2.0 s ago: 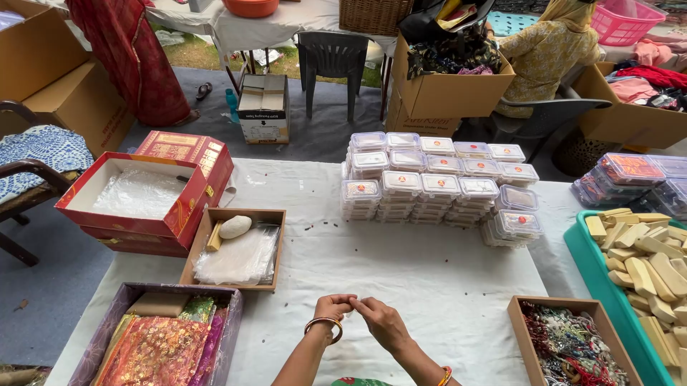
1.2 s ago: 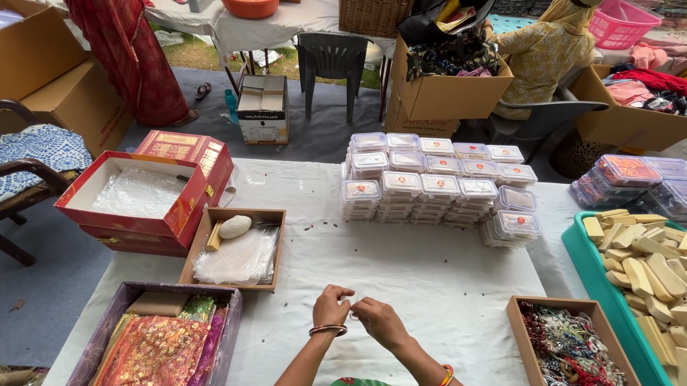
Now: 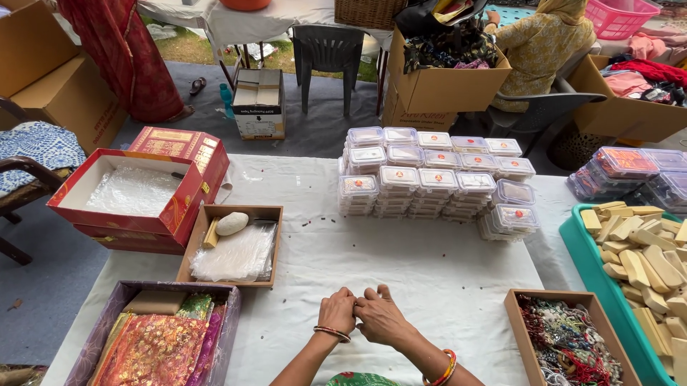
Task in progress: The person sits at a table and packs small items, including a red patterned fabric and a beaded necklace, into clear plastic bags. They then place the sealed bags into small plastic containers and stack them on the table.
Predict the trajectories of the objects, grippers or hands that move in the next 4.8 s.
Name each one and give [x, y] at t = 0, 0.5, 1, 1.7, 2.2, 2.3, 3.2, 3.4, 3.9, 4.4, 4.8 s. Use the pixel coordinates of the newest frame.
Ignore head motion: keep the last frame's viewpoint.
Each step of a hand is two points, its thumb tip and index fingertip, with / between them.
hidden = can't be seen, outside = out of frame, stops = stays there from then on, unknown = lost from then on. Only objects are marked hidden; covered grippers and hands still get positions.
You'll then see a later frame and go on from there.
small clear zip bag with beaded necklace: [350, 311] [353, 314] [349, 304] [350, 303] [350, 301] [350, 301] [354, 299] [354, 283] [357, 273] [358, 274] [360, 269]
left hand: [352, 316]/[355, 308] [346, 310]/[353, 303] [344, 307]/[349, 299] [349, 304]/[353, 297] [344, 300]/[353, 295] [345, 301]/[353, 298] [359, 289]/[353, 278] [352, 276]/[354, 277] [347, 266]/[349, 270] [354, 272]/[355, 274] [358, 275]/[358, 275]
right hand: [362, 327]/[362, 320] [355, 319]/[354, 313] [354, 303]/[356, 297] [358, 312]/[357, 308] [356, 308]/[357, 306] [354, 307]/[356, 305] [359, 292]/[364, 294] [359, 281]/[364, 278] [361, 280]/[374, 250] [368, 270]/[364, 269] [364, 270]/[365, 272]

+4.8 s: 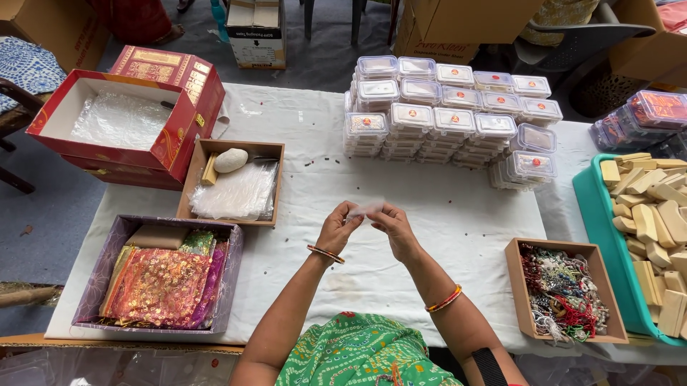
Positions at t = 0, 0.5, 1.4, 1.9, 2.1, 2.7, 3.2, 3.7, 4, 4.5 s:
small clear zip bag with beaded necklace: [365, 211] [366, 216] [363, 220] [358, 227] [371, 229] [385, 242] [388, 238] [399, 239] [399, 238] [385, 242]
red and gold patterned fabric pouch: [162, 285] [162, 285] [162, 285] [162, 285] [162, 285] [137, 279] [327, 221] [345, 239] [343, 234] [355, 247]
left hand: [363, 217]/[362, 217] [360, 214]/[363, 209] [349, 211]/[354, 214] [351, 220]/[354, 223] [317, 222]/[313, 215] [179, 285]/[176, 286] [309, 226]/[317, 220] [328, 215]/[331, 199] [381, 268]/[373, 241] [364, 256]/[361, 250]
right hand: [370, 212]/[370, 215] [369, 220]/[364, 216] [369, 228]/[369, 217] [363, 224]/[361, 213] [373, 222]/[372, 218] [390, 236]/[390, 235] [392, 229]/[394, 228] [405, 230]/[407, 229] [404, 231]/[410, 227] [388, 244]/[392, 233]

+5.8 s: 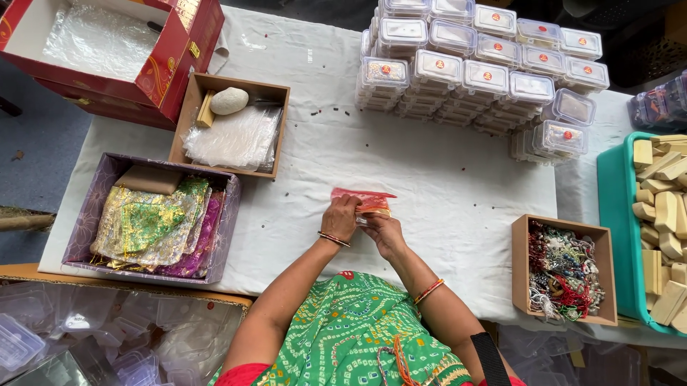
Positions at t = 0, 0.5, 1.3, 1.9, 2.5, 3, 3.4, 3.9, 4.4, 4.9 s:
red and gold patterned fabric pouch: [362, 203] [359, 200] [350, 194] [352, 209] [349, 205] [371, 189] [373, 193] [376, 194] [379, 184] [382, 201]
left hand: [354, 210]/[357, 205] [354, 217]/[359, 192] [348, 224]/[349, 186] [353, 187]/[354, 185] [351, 186]/[350, 181] [336, 186]/[322, 161] [348, 202]/[349, 172] [348, 196]/[353, 184] [346, 185]/[352, 180] [354, 199]/[360, 187]
right hand: [370, 218]/[367, 213] [378, 221]/[372, 213] [357, 221]/[359, 211] [368, 204]/[371, 198] [366, 197]/[376, 190] [380, 177]/[385, 171] [384, 173]/[391, 169] [400, 176]/[407, 167] [419, 180]/[435, 140] [428, 178]/[422, 167]

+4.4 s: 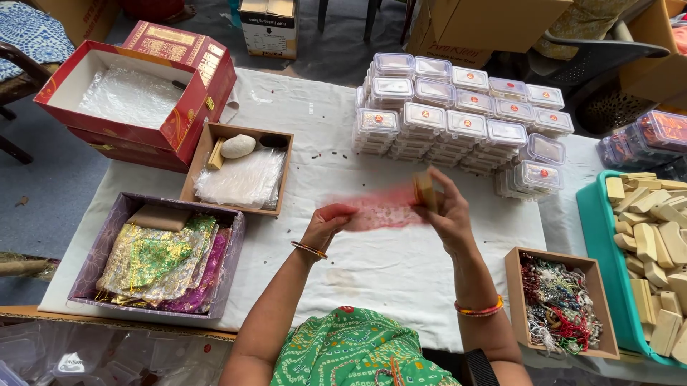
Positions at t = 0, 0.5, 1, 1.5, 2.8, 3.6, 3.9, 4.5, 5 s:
red and gold patterned fabric pouch: [381, 210] [384, 226] [385, 221] [381, 221] [380, 216] [370, 225] stops
left hand: [348, 215]/[354, 211] [356, 228]/[361, 217] [346, 217]/[351, 208] [335, 214]/[340, 216] [363, 226]/[364, 219] [363, 219]/[368, 213] [366, 223]/[367, 211] [357, 222]/[362, 215] [364, 218]/[368, 216]
right hand: [415, 208]/[428, 172] [424, 206]/[418, 196] [424, 201]/[419, 194] [426, 212]/[420, 209] [377, 225]/[372, 218] [371, 232]/[366, 222] [376, 224]/[370, 217] [377, 232]/[370, 217] [373, 230]/[372, 219]

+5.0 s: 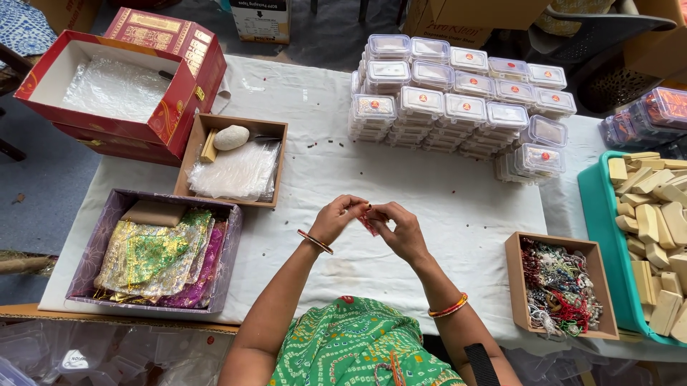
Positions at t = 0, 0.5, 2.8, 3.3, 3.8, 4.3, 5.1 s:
red and gold patterned fabric pouch: [367, 220] [369, 224] [374, 235] [387, 217] [353, 230] [354, 231] [353, 238]
small clear plastic lidded container: hidden hidden [34, 347] [353, 224] [355, 225] [356, 231] [352, 237]
left hand: [362, 209]/[365, 206] [366, 212]/[366, 209] outside/[40, 364] [345, 250]/[332, 240] [349, 255]/[340, 216] [350, 250]/[337, 212] [346, 241]/[339, 227]
right hand: [371, 222]/[370, 210] [378, 218]/[376, 200] [384, 231]/[382, 230] [395, 223]/[397, 219] [362, 238]/[362, 238] [357, 256]/[353, 242] [367, 247]/[372, 221]

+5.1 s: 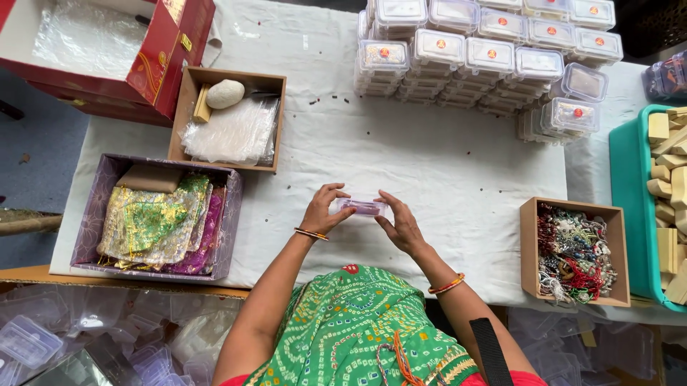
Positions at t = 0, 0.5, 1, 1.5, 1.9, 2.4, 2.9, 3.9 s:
red and gold patterned fabric pouch: [362, 208] [365, 214] [379, 215] [420, 209] [421, 213] [419, 224] [422, 216] [430, 214]
small clear plastic lidded container: [361, 207] [365, 214] [381, 215] [421, 210] [421, 213] [419, 223] [422, 215] [430, 213]
left hand: [354, 211]/[347, 197] [365, 218]/[347, 185] [382, 217]/[368, 187] [419, 226]/[416, 193] [422, 224]/[419, 201] [412, 222]/[412, 198] [414, 222]/[420, 202] [425, 227]/[416, 195]
right hand: [377, 218]/[382, 192] [369, 227]/[388, 177] [385, 230]/[398, 192] [429, 225]/[435, 200] [434, 222]/[434, 200] [430, 228]/[429, 197] [436, 223]/[435, 199] [441, 240]/[450, 211]

